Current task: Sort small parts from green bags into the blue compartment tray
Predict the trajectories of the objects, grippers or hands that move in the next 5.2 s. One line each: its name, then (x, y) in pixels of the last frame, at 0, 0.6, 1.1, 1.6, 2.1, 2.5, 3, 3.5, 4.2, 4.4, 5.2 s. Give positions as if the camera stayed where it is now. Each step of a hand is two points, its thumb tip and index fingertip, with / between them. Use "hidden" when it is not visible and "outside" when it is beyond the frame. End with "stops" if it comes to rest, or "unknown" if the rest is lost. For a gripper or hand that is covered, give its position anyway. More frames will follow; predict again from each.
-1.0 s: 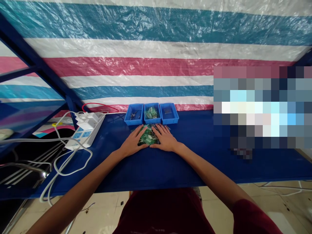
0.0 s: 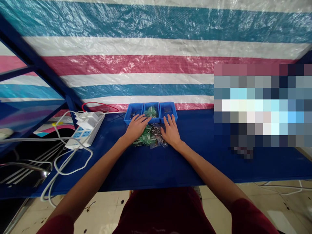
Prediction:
small metal pin: hidden hidden hidden hidden hidden hidden hidden hidden (162, 122) (159, 124) (155, 126)
left hand: (146, 123)/(152, 119) (152, 123)/(154, 122) (151, 127)/(153, 126) (152, 128)/(153, 129) (153, 122)/(154, 123) (150, 125)/(152, 125) (151, 127)/(152, 126) (151, 127)/(152, 126) (154, 130)/(154, 128) (157, 133)/(156, 131) (151, 127)/(153, 128)
right hand: (162, 129)/(163, 117) (162, 117)/(160, 115) (162, 127)/(160, 126) (156, 131)/(160, 128) (158, 130)/(160, 131) (157, 129)/(160, 131) (157, 128)/(159, 130) (159, 125)/(160, 128) (163, 119)/(161, 123) (161, 120)/(159, 126) (158, 124)/(157, 131)

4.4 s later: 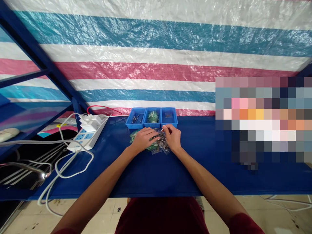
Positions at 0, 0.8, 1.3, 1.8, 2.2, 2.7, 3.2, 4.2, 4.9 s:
small metal pin: (162, 129) (158, 130) (156, 130) (156, 130) (156, 130) (157, 131) (150, 129) (156, 128) (143, 123)
left hand: (160, 138)/(159, 136) (155, 132)/(156, 132) (153, 130)/(153, 133) (154, 129)/(153, 130) (154, 130)/(152, 132) (155, 130)/(154, 131) (150, 128)/(150, 130) (155, 131)/(155, 129) (145, 124)/(145, 124)
right hand: (164, 125)/(162, 131) (161, 129)/(160, 135) (159, 131)/(157, 133) (159, 131)/(158, 135) (159, 131)/(159, 135) stops

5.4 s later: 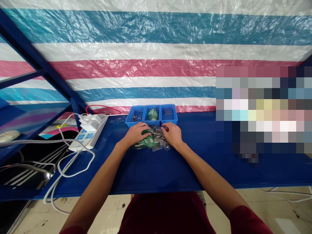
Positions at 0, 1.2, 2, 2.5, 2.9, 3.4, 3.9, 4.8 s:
small clear plastic bag: hidden (157, 126) (157, 128) (156, 128) (155, 127) (152, 130) (151, 129) hidden
left hand: (151, 133)/(151, 132) (154, 129)/(154, 121) (155, 129)/(155, 126) (155, 130)/(155, 130) (153, 127)/(154, 128) (152, 124)/(149, 131) (149, 122)/(148, 132) (153, 130)/(154, 131)
right hand: (162, 127)/(161, 127) (163, 126)/(160, 127) (159, 129)/(155, 129) (158, 128)/(157, 129) (161, 128)/(155, 125) (157, 132)/(153, 128) (158, 131)/(155, 131) (161, 129)/(161, 127)

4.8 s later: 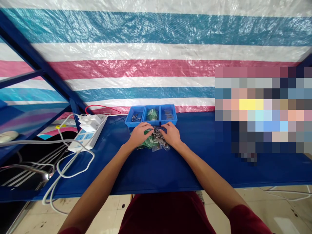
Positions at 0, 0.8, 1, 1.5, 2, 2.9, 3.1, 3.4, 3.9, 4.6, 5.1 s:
left hand: (153, 130)/(153, 131) (155, 130)/(156, 127) (155, 131)/(156, 128) (152, 127)/(153, 129) (156, 132)/(155, 133) (154, 129)/(156, 127) (151, 126)/(154, 126) (153, 127)/(154, 129) (151, 127)/(156, 125) (154, 129)/(155, 125) (154, 128)/(153, 129)
right hand: (161, 129)/(160, 127) (160, 126)/(160, 128) (159, 126)/(160, 128) (158, 127)/(157, 129) (160, 126)/(159, 129) (159, 127)/(158, 129) (161, 125)/(159, 128) (161, 125)/(158, 128) (161, 126)/(159, 128) (156, 130)/(155, 131) (158, 128)/(158, 131)

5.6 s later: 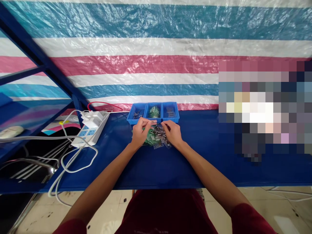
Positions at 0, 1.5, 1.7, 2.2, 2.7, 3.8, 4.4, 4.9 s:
small green plastic bag: hidden hidden hidden (152, 123) (157, 126) (155, 124) (157, 123) (158, 126)
left hand: (151, 122)/(150, 123) (148, 126)/(150, 123) (146, 128)/(150, 126) (148, 121)/(150, 120) (154, 125)/(154, 124) (154, 122)/(154, 121) (155, 125)/(154, 123) (157, 127)/(155, 125)

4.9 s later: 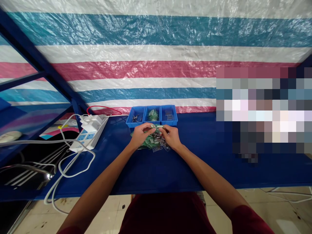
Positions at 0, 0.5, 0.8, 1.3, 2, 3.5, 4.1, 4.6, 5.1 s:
small green plastic bag: (157, 129) (157, 127) (155, 127) (157, 128) (155, 127) (156, 130) (153, 116) stops
left hand: (156, 130)/(154, 128) (155, 130)/(153, 123) (153, 128)/(150, 119) (155, 129)/(154, 130) (153, 127)/(153, 126) (153, 129)/(152, 127) (151, 121)/(151, 120) (155, 128)/(156, 128) (153, 127)/(154, 127)
right hand: (160, 128)/(159, 132) (160, 127)/(161, 130) (163, 126)/(158, 123) (160, 128)/(159, 129) (159, 129)/(158, 132) (159, 128)/(160, 132) (165, 124)/(162, 127) (159, 133)/(160, 134) (160, 129)/(159, 131)

